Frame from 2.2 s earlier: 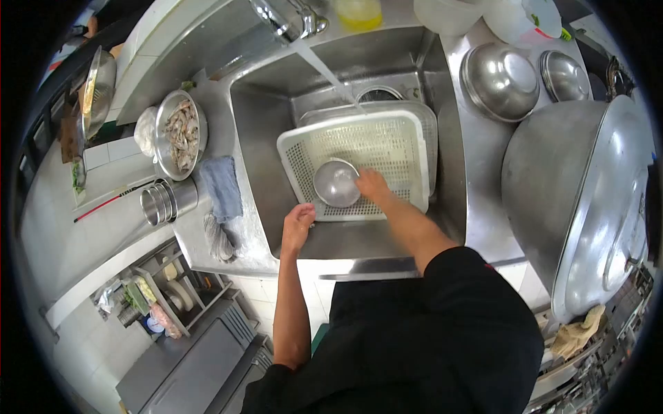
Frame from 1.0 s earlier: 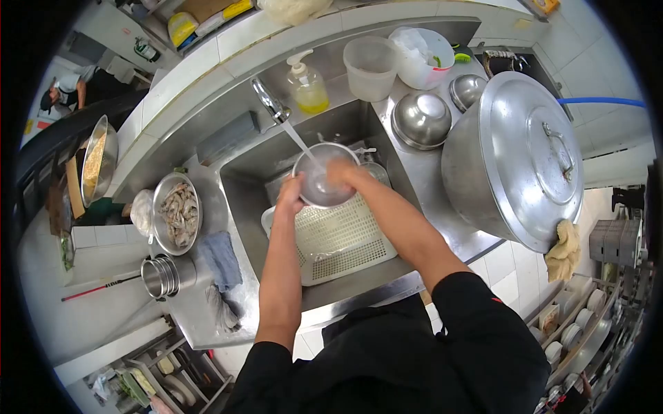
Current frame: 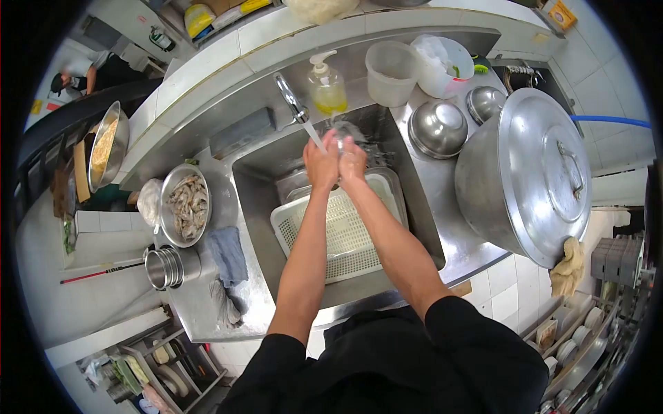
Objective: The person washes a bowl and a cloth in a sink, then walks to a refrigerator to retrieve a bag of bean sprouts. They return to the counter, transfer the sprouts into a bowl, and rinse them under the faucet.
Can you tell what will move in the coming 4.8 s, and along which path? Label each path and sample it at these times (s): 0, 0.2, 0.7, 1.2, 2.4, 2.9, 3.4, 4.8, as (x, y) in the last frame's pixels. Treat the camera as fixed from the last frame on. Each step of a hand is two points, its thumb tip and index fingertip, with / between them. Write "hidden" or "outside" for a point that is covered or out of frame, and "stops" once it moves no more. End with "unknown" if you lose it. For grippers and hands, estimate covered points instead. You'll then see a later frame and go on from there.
small steel bowl: (342, 150) (351, 170) (341, 168) (386, 192) (453, 199) (452, 210) (438, 202) (431, 195)
left hand: (338, 141)/(332, 132) (346, 137)/(353, 139) (325, 140)/(328, 144) (364, 156)/(374, 164) (454, 176)/(454, 160) (446, 178)/(444, 177) (423, 173)/(434, 175) (340, 141)/(340, 140)
right hand: (344, 138)/(337, 144) (389, 155)/(372, 160) (346, 147)/(347, 152) (400, 205)/(398, 193) (464, 227)/(465, 215) (467, 228)/(459, 221) (417, 226)/(429, 220) (404, 217)/(415, 214)

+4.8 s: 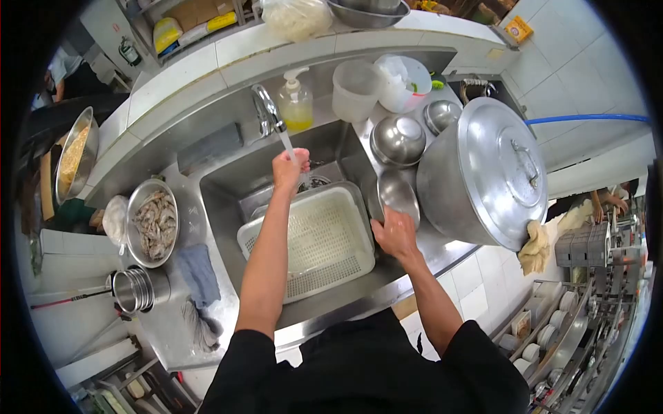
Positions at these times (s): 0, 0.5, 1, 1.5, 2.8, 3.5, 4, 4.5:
small steel bowl: (398, 199) (291, 179) (311, 184) (314, 175) (303, 178) (291, 274) (377, 130) (395, 136)
left hand: (309, 154)/(308, 153) (259, 177)/(282, 170) (279, 167)/(292, 167) (279, 159)/(291, 163) (319, 188)/(332, 183) (281, 288)/(265, 271) (281, 227)/(291, 215) (294, 288)/(299, 284)
right hand: (374, 221)/(384, 218) (293, 199)/(285, 189) (326, 159)/(318, 168) (332, 150)/(329, 159) (270, 139)/(259, 134) (312, 261)/(296, 245) (402, 145)/(390, 143) (392, 159)/(401, 165)

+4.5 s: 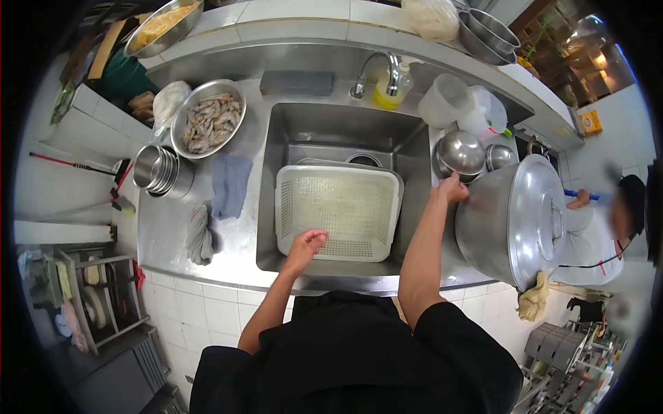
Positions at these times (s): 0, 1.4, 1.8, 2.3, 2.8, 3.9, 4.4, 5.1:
blue cloth: (230, 185) (357, 179) (386, 145) (378, 139) (395, 145) (389, 138) (360, 147) (395, 149)
left hand: (321, 237)/(326, 236) (353, 174)/(349, 159) (398, 123)/(390, 122) (364, 132)/(371, 125) (393, 123)/(400, 118) (381, 139)/(386, 130) (359, 158)/(358, 141) (386, 156)/(407, 141)
right hand: (452, 170)/(456, 179) (353, 116)/(349, 112) (400, 134)/(393, 137) (407, 113)/(399, 117) (411, 139)/(411, 129) (402, 144)/(403, 138) (377, 154)/(377, 146) (388, 149)/(388, 144)

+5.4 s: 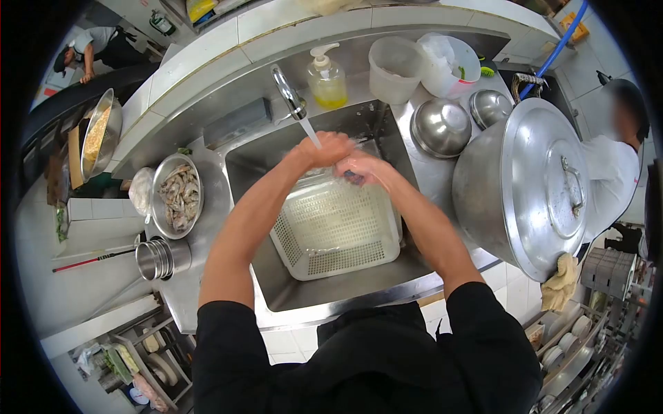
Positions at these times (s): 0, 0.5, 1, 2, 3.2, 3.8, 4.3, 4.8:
blue cloth: (353, 174) (299, 161) (355, 166) (310, 256) (283, 330) (378, 392) (482, 384) (481, 371)
grey rag: (214, 297) (214, 297) (214, 297) (214, 297) hidden (336, 344) (352, 353) (365, 359)
left hand: (337, 158)/(344, 149) (312, 178)/(300, 153) (347, 154)/(358, 143) (311, 278)/(306, 272) (297, 353)/(286, 348) (391, 406)/(379, 409) (483, 388)/(484, 385) (482, 379)/(488, 377)
right hand: (336, 173)/(337, 168) (305, 152)/(306, 145) (342, 174)/(347, 173) (314, 154)/(311, 154) (341, 239)/(329, 225) (357, 385)/(350, 379) (424, 358)/(416, 349) (392, 397)/(374, 394)

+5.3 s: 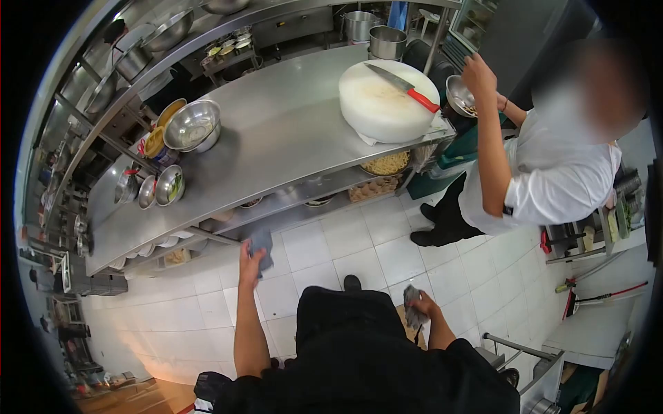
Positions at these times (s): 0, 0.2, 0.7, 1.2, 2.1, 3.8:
blue cloth: (260, 249) (245, 187) (308, 137) (335, 135) (335, 135) hidden
grey rag: (413, 307) (423, 323) (405, 302) (386, 214) (190, 193) hidden
left hand: (263, 250)/(252, 239) (246, 179)/(235, 170) (319, 139)/(309, 126) (323, 158)/(323, 142) (306, 339)/(309, 339) (319, 350)/(319, 337)
right hand: (408, 304)/(417, 293) (415, 314)/(425, 306) (395, 285)/(410, 281) (361, 195)/(376, 173) (205, 203)/(195, 191) (243, 360)/(239, 356)

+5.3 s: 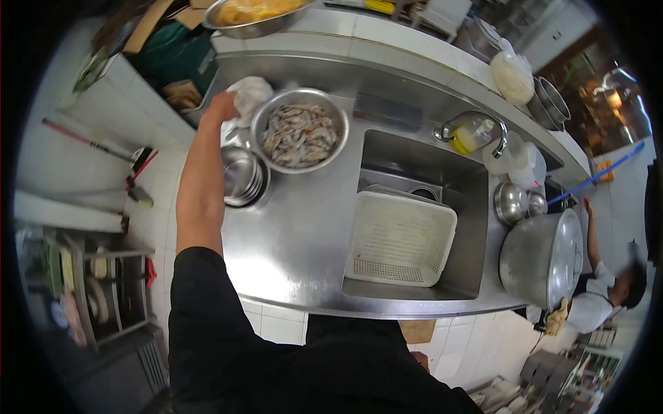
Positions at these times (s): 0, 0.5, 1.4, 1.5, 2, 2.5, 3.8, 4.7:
clear plastic bag of white food: (249, 98) (247, 90) (466, 224) (463, 229) (386, 226) (336, 238) (327, 237) (312, 265)
chrome faucet handle: (441, 132) (441, 132) (441, 132) (441, 132) (441, 132) (441, 132) (465, 140) (464, 189)
left hand: (238, 109)/(234, 93) (233, 90)/(227, 81) (382, 228)/(376, 201) (398, 233)/(395, 208) (348, 259)/(345, 236) (321, 258)/(312, 250) (433, 230)/(432, 224) (277, 284)/(288, 285)
right hand: (411, 353)/(407, 355) (413, 359)/(411, 359) (433, 156)/(437, 138) (444, 153)/(442, 145) (439, 185)/(435, 187) (443, 177)/(440, 175) (458, 152)/(451, 140) (421, 294)/(419, 286)

